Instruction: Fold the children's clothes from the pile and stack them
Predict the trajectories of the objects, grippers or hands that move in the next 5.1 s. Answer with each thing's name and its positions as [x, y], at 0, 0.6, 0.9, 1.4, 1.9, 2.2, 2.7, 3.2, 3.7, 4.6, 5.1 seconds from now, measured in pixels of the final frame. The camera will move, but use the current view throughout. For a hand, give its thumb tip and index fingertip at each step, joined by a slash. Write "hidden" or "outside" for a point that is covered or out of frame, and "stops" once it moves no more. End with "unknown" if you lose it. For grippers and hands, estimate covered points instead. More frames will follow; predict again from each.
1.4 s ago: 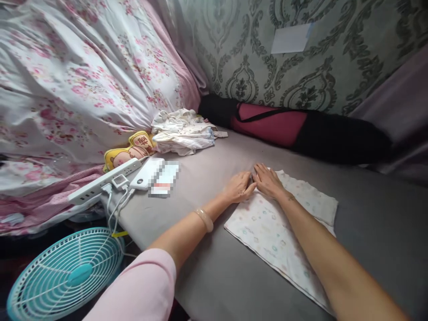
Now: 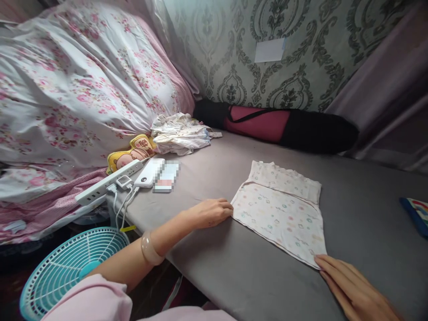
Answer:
pale pink dotted baby garment: [281, 210] [281, 203] [284, 206] [288, 222] [293, 202] [289, 198] [286, 195] [285, 194] [289, 195] stops
left hand: [230, 217]/[231, 222] [240, 209]/[243, 201] [235, 212]/[243, 211] [229, 226]/[238, 229] [251, 183]/[248, 184] [253, 176]/[253, 175] [254, 172]/[254, 171] [252, 172]/[251, 171] [263, 182]/[265, 180] [263, 189]/[255, 174] [259, 187]/[254, 174]
right hand: [327, 285]/[312, 261] [330, 257]/[325, 240] [345, 271]/[320, 250] [372, 311]/[334, 285] [355, 231]/[342, 221] [341, 210]/[329, 202] [328, 201]/[319, 195] [323, 199]/[324, 195] [308, 194]/[299, 187] [295, 200]/[294, 189] [327, 194]/[319, 188]

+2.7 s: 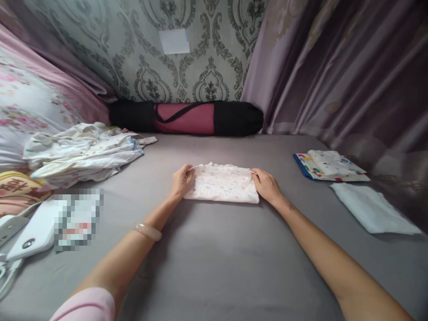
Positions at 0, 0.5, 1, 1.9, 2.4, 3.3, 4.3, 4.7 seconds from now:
left hand: [193, 171]/[194, 170] [193, 171]/[192, 170] [203, 178]/[205, 175] [205, 184]/[197, 172] [201, 183]/[196, 172] [191, 188]/[191, 178] [184, 184]/[187, 176] [180, 181]/[182, 174]
right hand: [254, 175]/[249, 171] [252, 174]/[253, 170] [239, 175]/[234, 170] [232, 184]/[231, 174] [251, 170]/[248, 166] [220, 185]/[217, 173] [193, 179]/[194, 169] [185, 181]/[187, 170]

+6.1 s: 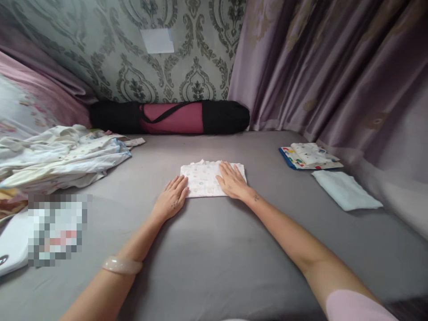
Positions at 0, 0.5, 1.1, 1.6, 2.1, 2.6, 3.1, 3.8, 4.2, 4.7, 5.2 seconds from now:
pale pink dotted baby garment: [213, 179] [213, 179] [217, 179] [217, 178] [216, 177] [210, 180] [195, 181] stops
left hand: [187, 190]/[187, 179] [187, 189]/[187, 179] [205, 179]/[210, 174] [213, 173]/[213, 166] [215, 173]/[215, 165] [216, 172]/[215, 163] [180, 176]/[181, 174] [176, 176]/[181, 185] [184, 184]/[181, 188] [180, 185]/[178, 177] [177, 185]/[180, 181]
right hand: [217, 177]/[218, 166] [232, 167]/[229, 163] [239, 168]/[243, 176] [233, 174]/[236, 173] [237, 172]/[233, 164] [222, 167]/[217, 157] [194, 171]/[198, 161] [181, 175]/[183, 174] [195, 160]/[191, 161] [186, 172]/[179, 166] [187, 166]/[180, 162]

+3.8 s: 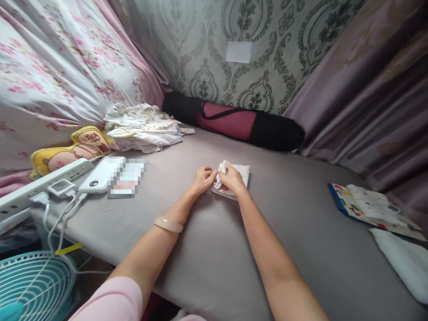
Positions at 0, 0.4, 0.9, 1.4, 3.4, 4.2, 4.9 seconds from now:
pale pink dotted baby garment: [232, 180] [231, 181] [231, 183] [231, 183] [232, 181] [239, 184] [245, 187]
left hand: [216, 172]/[216, 181] [220, 182]/[216, 184] [217, 181]/[216, 174] [214, 181]/[217, 177] [232, 175]/[226, 178] unknown
right hand: [220, 173]/[221, 173] [238, 164]/[233, 164] [226, 172]/[220, 164] [229, 166]/[223, 161] [286, 185]/[257, 190] [289, 183]/[266, 188] [296, 186]/[273, 188]

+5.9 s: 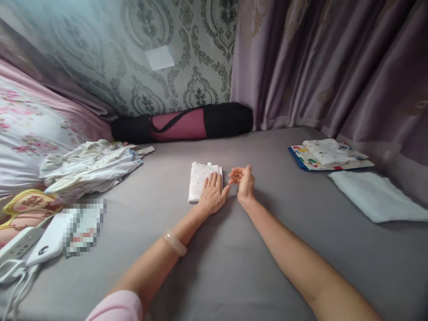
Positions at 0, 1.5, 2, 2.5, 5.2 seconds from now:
pale pink dotted baby garment: [203, 182] [204, 183] [237, 184] [388, 184] hidden
left hand: [227, 186]/[219, 174] [192, 176]/[192, 176] unknown
right hand: [250, 163]/[233, 171] [207, 177]/[214, 175] [243, 178]/[244, 175] [392, 167]/[390, 157] unknown

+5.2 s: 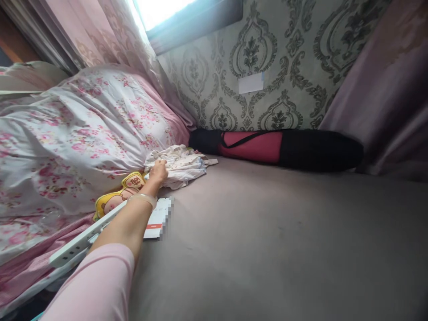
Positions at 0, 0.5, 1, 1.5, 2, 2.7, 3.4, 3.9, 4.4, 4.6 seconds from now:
cream printed baby shirt: [173, 159] [175, 159] [188, 146] [268, 197] [286, 218] [282, 225] [301, 255] [303, 260] [297, 252] [298, 253]
left hand: [164, 170]/[167, 164] [163, 154]/[159, 155] [178, 97]/[174, 103] [264, 112]/[251, 118] [276, 213]/[283, 193] [302, 206]/[298, 209] [302, 229]/[298, 228] [303, 221]/[296, 228] [249, 214]/[247, 215] [244, 228]/[243, 225]

